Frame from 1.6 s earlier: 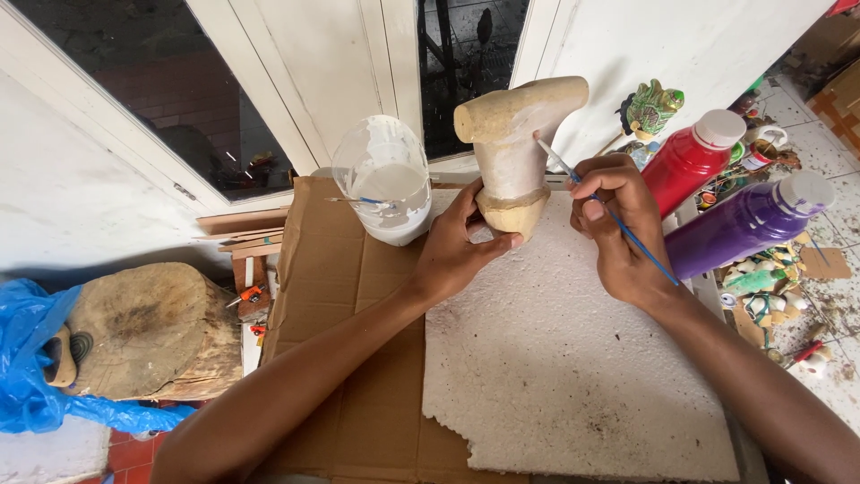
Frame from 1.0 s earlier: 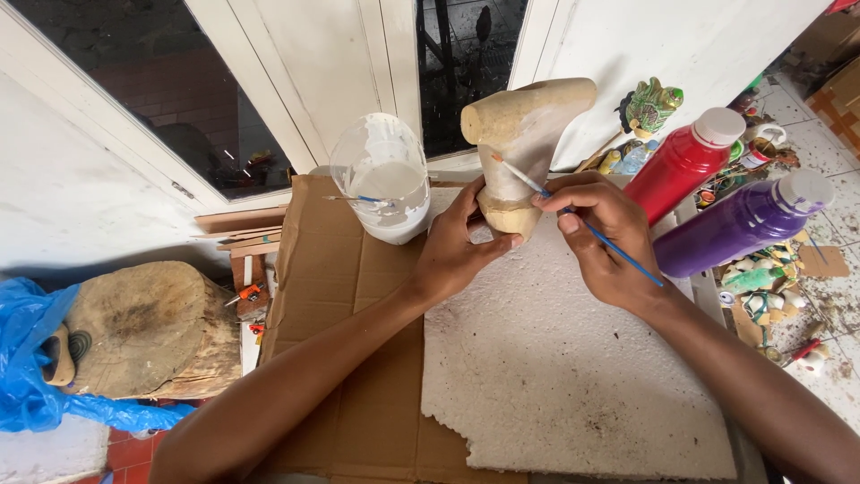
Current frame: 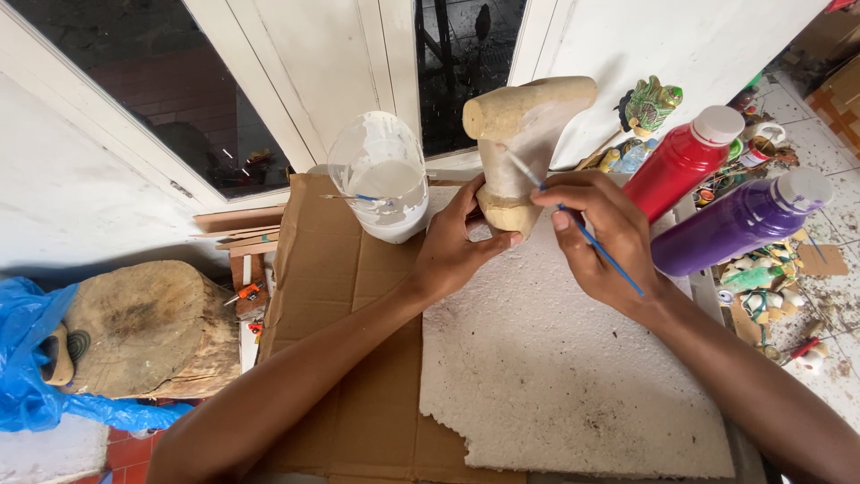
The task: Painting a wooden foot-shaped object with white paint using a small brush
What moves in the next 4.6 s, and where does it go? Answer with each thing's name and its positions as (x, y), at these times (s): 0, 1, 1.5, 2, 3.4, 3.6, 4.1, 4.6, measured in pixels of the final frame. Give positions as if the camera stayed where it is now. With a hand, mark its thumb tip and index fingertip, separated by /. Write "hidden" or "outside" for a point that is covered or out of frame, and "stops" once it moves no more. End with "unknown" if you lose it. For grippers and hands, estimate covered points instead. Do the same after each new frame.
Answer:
small blue-handled paintbrush: (571, 218) (579, 217) (577, 221) (577, 232) (574, 220) (577, 221) (584, 247) (618, 191)
right hand: (563, 204)/(536, 193) (568, 202)/(543, 198) (564, 204)/(538, 202) (564, 212)/(538, 213) (562, 203)/(534, 196) (563, 205)/(535, 198) (556, 223)/(535, 236) (605, 174)/(597, 164)

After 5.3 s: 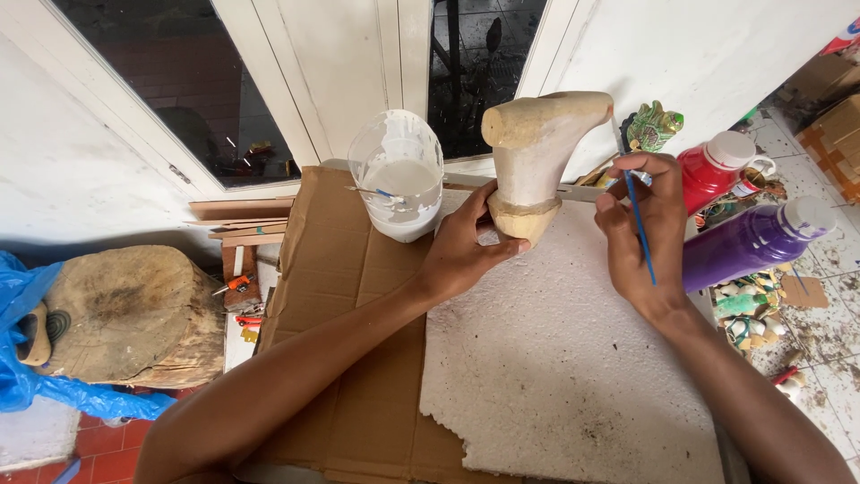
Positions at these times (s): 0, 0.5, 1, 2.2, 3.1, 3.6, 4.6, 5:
wooden foot-shaped carving: (533, 160) (532, 160) (531, 158) (529, 158) (526, 157) (534, 134) (536, 144) (537, 144)
small blue-handled paintbrush: (634, 202) (606, 217) (616, 214) (618, 213) (611, 223) (491, 215) (402, 149) (406, 158)
left hand: (532, 250)/(505, 179) (532, 250)/(504, 180) (531, 251)/(505, 180) (531, 248)/(504, 179) (531, 247)/(502, 179) (514, 235)/(505, 229) (525, 232)/(515, 212) (527, 234)/(515, 215)
right hand: (608, 194)/(620, 172) (597, 214)/(583, 194) (600, 203)/(593, 188) (606, 198)/(591, 190) (602, 216)/(586, 203) (463, 207)/(443, 187) (400, 166)/(411, 169) (396, 161)/(403, 160)

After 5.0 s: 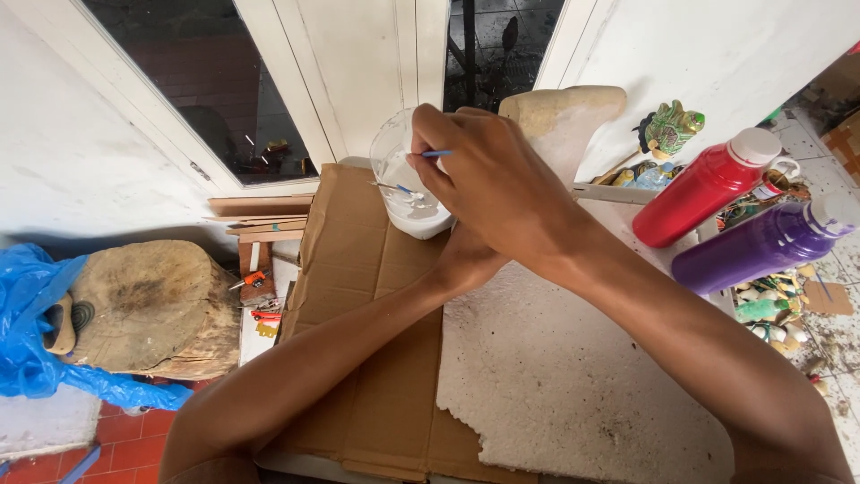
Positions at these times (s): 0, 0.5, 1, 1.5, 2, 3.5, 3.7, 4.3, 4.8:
wooden foot-shaped carving: (559, 141) (547, 156) stops
small blue-handled paintbrush: (430, 153) (678, 155) (621, 195) (659, 192) (609, 209) (634, 207) (658, 193) (604, 215) (627, 209)
left hand: (548, 231)/(535, 212) (546, 236)/(528, 179) stops
right hand: (421, 156)/(427, 155) (639, 114)/(664, 119) (600, 170)/(591, 170) (646, 160)/(637, 160) (583, 180)/(576, 180) (620, 178)/(611, 170) (650, 164)/(640, 165) (578, 191)/(575, 187) (611, 182)/(603, 181)

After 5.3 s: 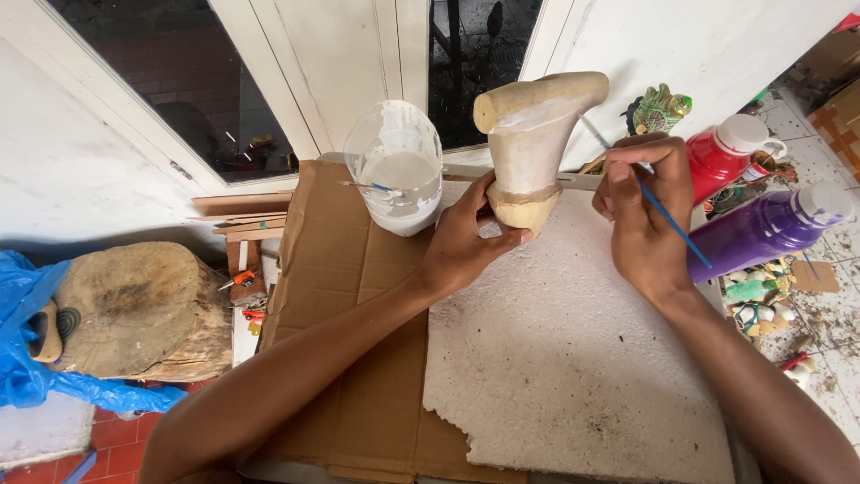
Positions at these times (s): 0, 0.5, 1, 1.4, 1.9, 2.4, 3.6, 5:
small blue-handled paintbrush: (644, 188) (586, 208) (592, 211) (629, 186) (611, 200) (629, 191) (597, 205) (636, 185)
right hand: (623, 162)/(615, 156) (558, 190)/(553, 186) (573, 188)/(562, 188) (618, 160)/(606, 158) (588, 180)/(583, 177) (615, 162)/(600, 160) (578, 192)/(562, 179) (615, 164)/(621, 151)

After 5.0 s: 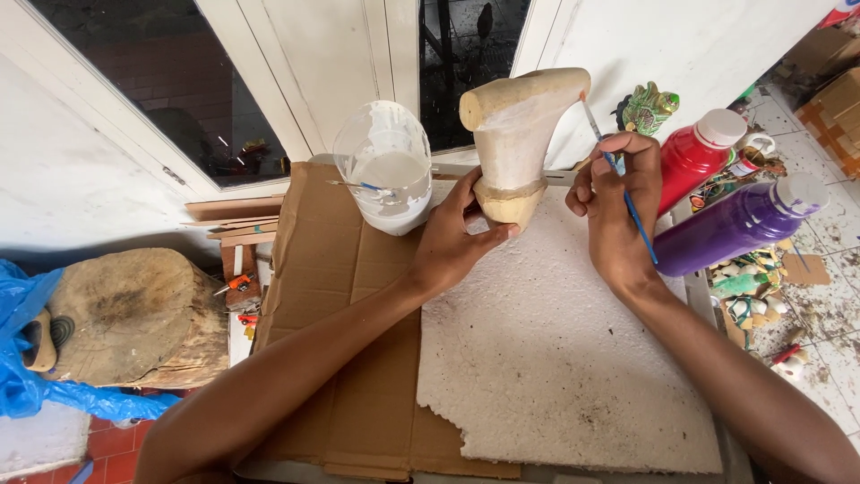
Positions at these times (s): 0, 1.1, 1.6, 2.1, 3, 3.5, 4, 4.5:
small blue-handled paintbrush: (619, 180) (627, 193) (638, 194) (593, 219) (569, 228) (623, 191) (611, 199) (625, 186)
left hand: (522, 232)/(488, 164) (516, 240)/(487, 176) stops
right hand: (599, 160)/(605, 147) (600, 175)/(607, 172) (613, 169)/(618, 163) (561, 195)/(567, 194) (540, 206)/(542, 203) (607, 156)/(607, 158) (590, 167)/(585, 169) (609, 159)/(600, 156)

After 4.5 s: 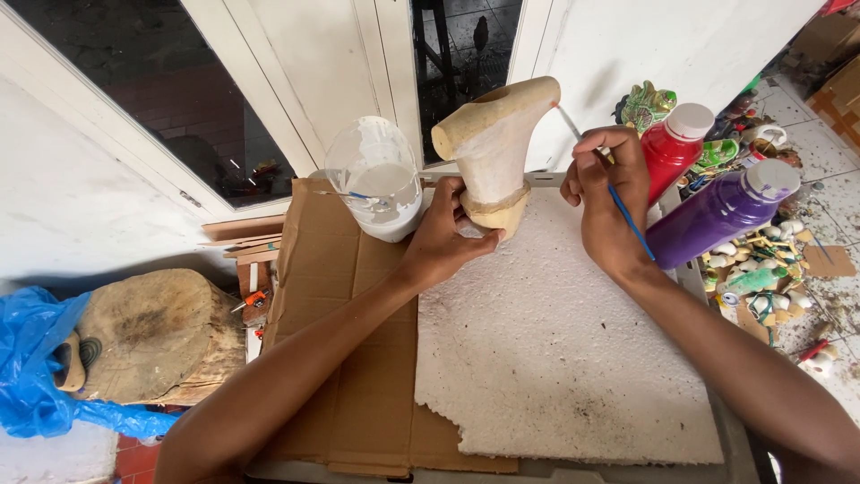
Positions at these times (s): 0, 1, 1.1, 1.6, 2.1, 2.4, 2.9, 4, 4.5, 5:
wooden foot-shaped carving: (494, 152) (501, 153) (501, 153) (495, 152) (501, 150) (500, 150) (500, 149) (500, 125) (505, 128) (521, 109)
small blue-handled paintbrush: (606, 181) (611, 181) (607, 187) (592, 197) (555, 215) (554, 206) (555, 212) (493, 218) (358, 148) (381, 124)
left hand: (504, 237)/(477, 186) (504, 239)/(479, 185) (503, 240)/(478, 185) (502, 237)/(478, 184) (505, 236)/(480, 183) (506, 237)/(480, 184) (509, 235)/(480, 183) (503, 226)/(487, 186) (500, 229)/(499, 204) (498, 226)/(494, 222)
right hand: (588, 157)/(580, 154) (591, 156)/(594, 148) (584, 158)/(582, 154) (563, 172)/(556, 170) (522, 204)/(510, 186) (528, 192)/(510, 174) (531, 191)/(514, 174) (439, 204)/(410, 187) (393, 146)/(393, 168) (374, 138)/(383, 138)

